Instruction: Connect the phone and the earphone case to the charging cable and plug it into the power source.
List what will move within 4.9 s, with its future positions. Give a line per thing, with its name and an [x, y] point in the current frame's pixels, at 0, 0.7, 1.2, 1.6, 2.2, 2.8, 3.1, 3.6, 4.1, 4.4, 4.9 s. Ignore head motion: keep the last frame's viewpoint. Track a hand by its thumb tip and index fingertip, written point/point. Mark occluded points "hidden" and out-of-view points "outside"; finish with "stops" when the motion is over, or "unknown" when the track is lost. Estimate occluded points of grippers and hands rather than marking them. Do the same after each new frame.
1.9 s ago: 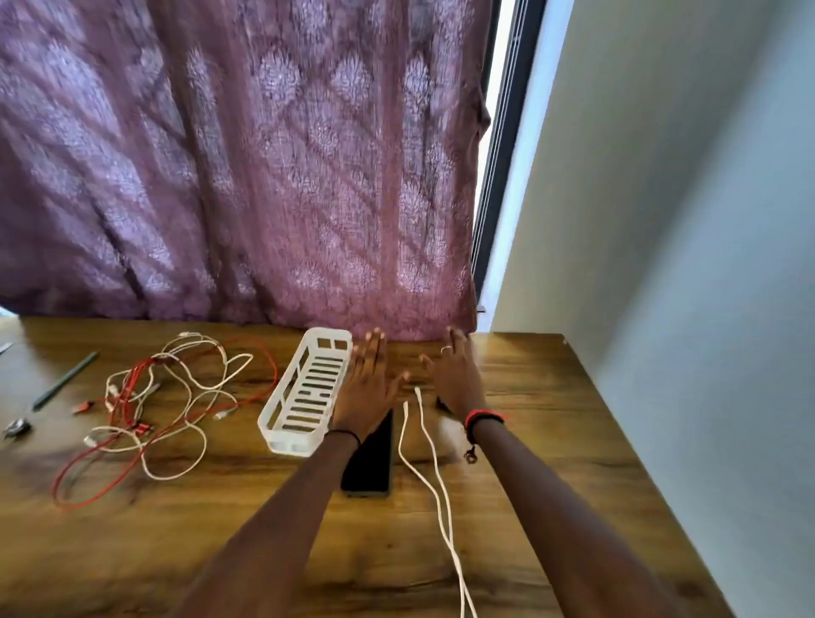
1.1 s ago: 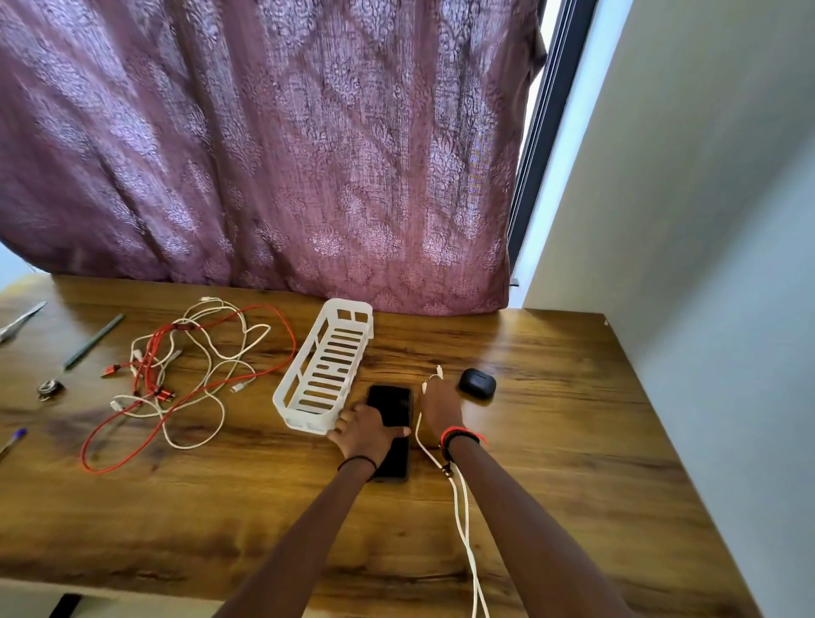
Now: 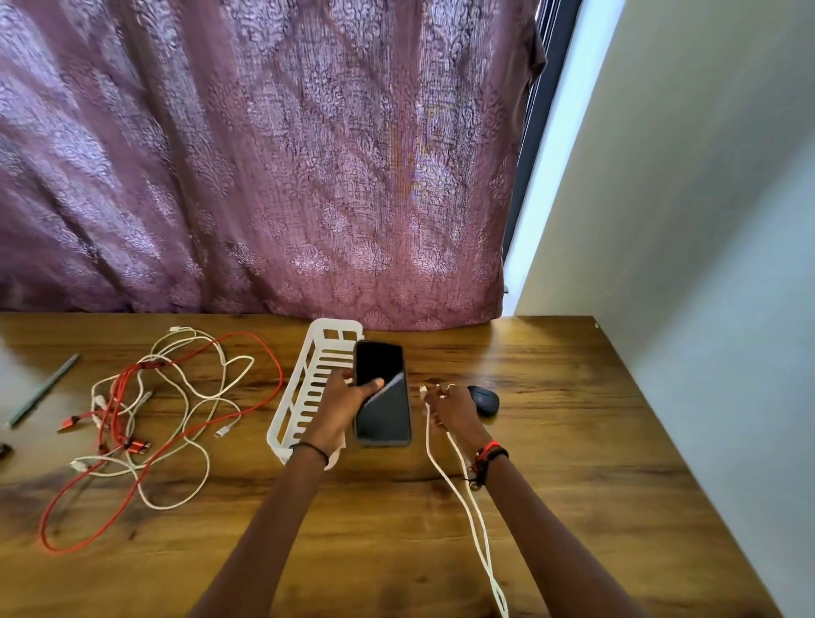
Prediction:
black smartphone: [381, 392] [373, 353] [374, 353] [376, 354] [379, 357] [405, 393] [416, 428] [420, 446] [426, 452] stops
white charging cable: [457, 492] [438, 488] [441, 489] [442, 492] [435, 492] [419, 564] stops
white charging cable: [471, 497] [471, 497] [471, 497] [471, 497] [471, 497] [471, 497] [488, 505] [516, 510] [526, 506] [529, 504] [544, 514]
left hand: [384, 379]/[369, 370] [371, 346]/[361, 348] [372, 347]/[365, 347] [374, 346]/[368, 348] [377, 349]/[368, 350] [403, 378]/[385, 374] [416, 414]/[401, 411] [424, 434]/[402, 428] [436, 398]/[438, 388] [484, 397]/[484, 382] [495, 417]/[490, 396]
right hand: [424, 396]/[427, 408] [404, 388]/[405, 393] [398, 390]/[399, 398] [398, 393]/[399, 401] [419, 383]/[418, 399] [450, 421]/[448, 427] [464, 418]/[468, 423] [491, 408]/[496, 415] [511, 417]/[509, 415] [512, 420]/[507, 421] [525, 415]/[522, 419]

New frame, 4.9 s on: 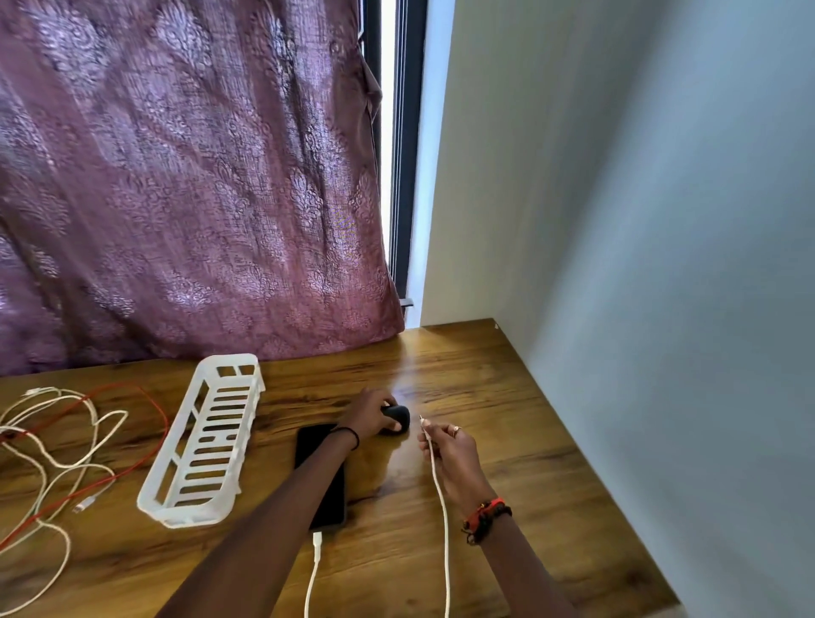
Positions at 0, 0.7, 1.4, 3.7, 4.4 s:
black earphone case: [395, 418] [387, 355] [392, 329] [395, 461] [395, 461]
white charging cable: [446, 520] [460, 593] outside [413, 614] [413, 614]
left hand: [401, 430]/[396, 410] [379, 344]/[392, 350] [382, 318]/[399, 319] [370, 449]/[364, 432] [536, 592]/[539, 577]
right hand: [423, 424]/[422, 428] [409, 376]/[415, 381] [399, 352]/[409, 364] [456, 475]/[448, 478] outside

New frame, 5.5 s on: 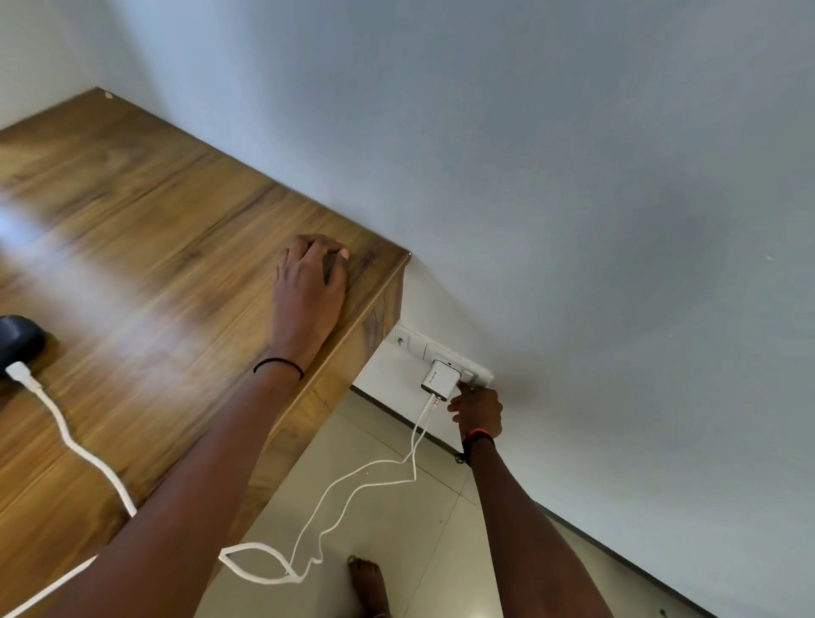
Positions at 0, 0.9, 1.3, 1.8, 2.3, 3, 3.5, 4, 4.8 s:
left hand: [342, 253]/[342, 247] [325, 253]/[333, 241] [115, 229]/[130, 207] outside outside outside outside outside unknown
right hand: [462, 382]/[451, 399] [453, 375]/[447, 393] [333, 286]/[343, 338] outside outside outside outside outside outside

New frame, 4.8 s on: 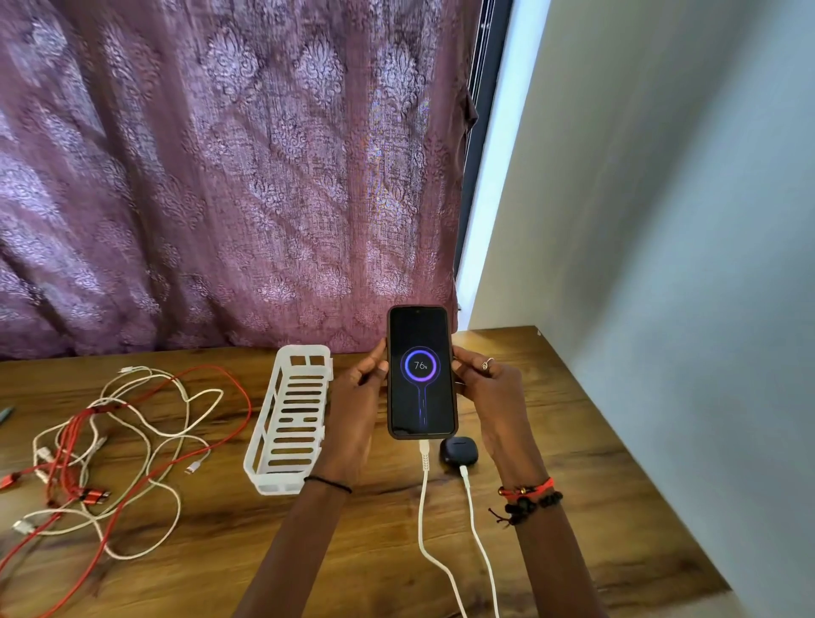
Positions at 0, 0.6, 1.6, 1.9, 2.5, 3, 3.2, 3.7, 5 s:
black smartphone: [420, 371] [420, 375] [404, 423] [398, 449] [392, 471] [391, 474] stops
black earphone case: [458, 451] [458, 451] [458, 451] [458, 451] [458, 451] [458, 451] [458, 451] [458, 451] [490, 418]
white charging cable: [481, 548] [481, 548] [481, 548] [481, 548] [481, 548] [481, 548] [481, 548] [481, 548] [581, 541]
left hand: [384, 362]/[385, 338] [385, 365]/[384, 339] [373, 414]/[373, 393] [368, 441]/[368, 421] [362, 470]/[362, 450] [360, 474]/[360, 451] [358, 474]/[357, 450] [433, 455]/[437, 424] [491, 441]/[483, 397]
right hand: [455, 359]/[450, 345] [454, 362]/[446, 347] [437, 421]/[424, 408] [428, 446]/[415, 436] [425, 463]/[412, 461] [423, 465]/[412, 470] [430, 465]/[418, 469] [488, 448]/[479, 434] [496, 443]/[497, 400]

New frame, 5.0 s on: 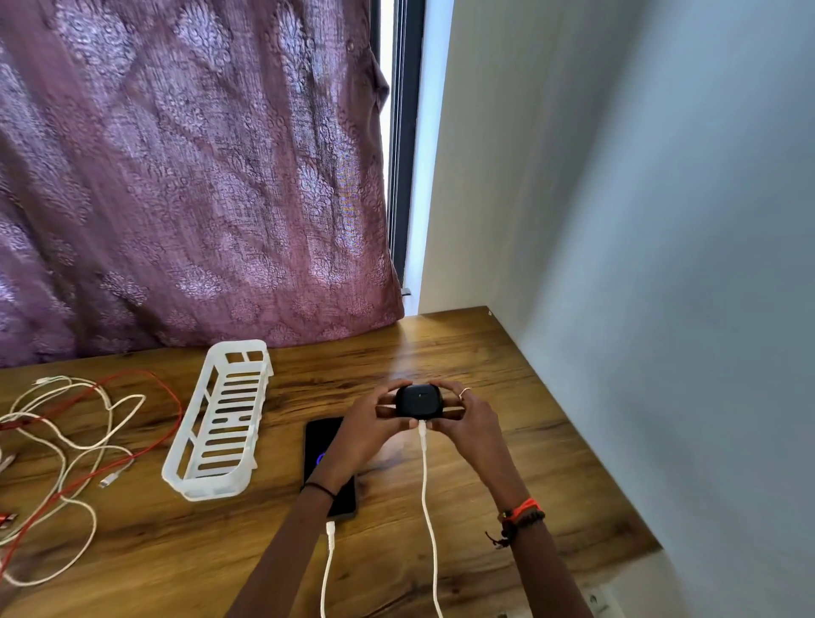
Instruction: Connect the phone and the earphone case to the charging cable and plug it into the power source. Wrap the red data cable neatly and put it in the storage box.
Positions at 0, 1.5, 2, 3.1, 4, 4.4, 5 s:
black earphone case: [419, 401] [495, 269] [509, 260] [484, 290] [410, 401] [402, 432] [403, 435]
white charging cable: [430, 529] [497, 547] [512, 532] [492, 478] [423, 500] [411, 518] [413, 522]
left hand: [420, 425]/[414, 381] [477, 336]/[469, 212] [493, 328]/[483, 202] [469, 332]/[458, 252] [410, 419]/[396, 386] [398, 447]/[389, 419] [394, 449]/[391, 425]
right hand: [427, 427]/[428, 383] [500, 314]/[562, 217] [511, 303]/[579, 210] [486, 323]/[515, 248] [426, 424]/[424, 386] [417, 447]/[412, 420] [426, 450]/[413, 421]

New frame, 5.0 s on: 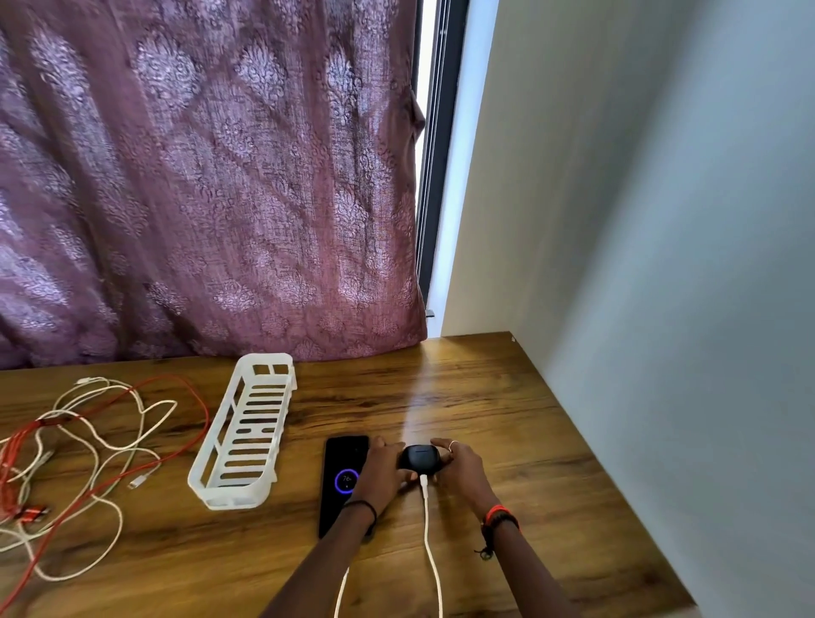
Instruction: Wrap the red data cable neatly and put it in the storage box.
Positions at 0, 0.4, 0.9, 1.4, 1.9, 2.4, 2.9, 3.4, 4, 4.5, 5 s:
white charging cable: [429, 550] [424, 509] stops
white slotted plastic storage box: [244, 431] [244, 431] [244, 431] [237, 429] [243, 455] [236, 459] [243, 459] stops
red data cable: [53, 497] [53, 497] [53, 497] [53, 497] [53, 497] [53, 497] [53, 497] outside outside outside outside
left hand: [413, 472]/[410, 447] [365, 421]/[363, 410] [209, 447]/[195, 425] [191, 474]/[210, 439] [193, 507]/[203, 478] [183, 500]/[189, 467] [23, 416]/[42, 406] [44, 411]/[38, 438] [31, 406]/[8, 423] outside outside
right hand: [445, 476]/[433, 445] [430, 431]/[425, 409] [300, 429]/[301, 424] [272, 443]/[266, 444] [270, 461]/[269, 456] [260, 442]/[273, 434] [178, 393]/[170, 387] [120, 397]/[109, 398] [117, 394]/[110, 386] [121, 333]/[133, 330] [171, 349]/[175, 350]

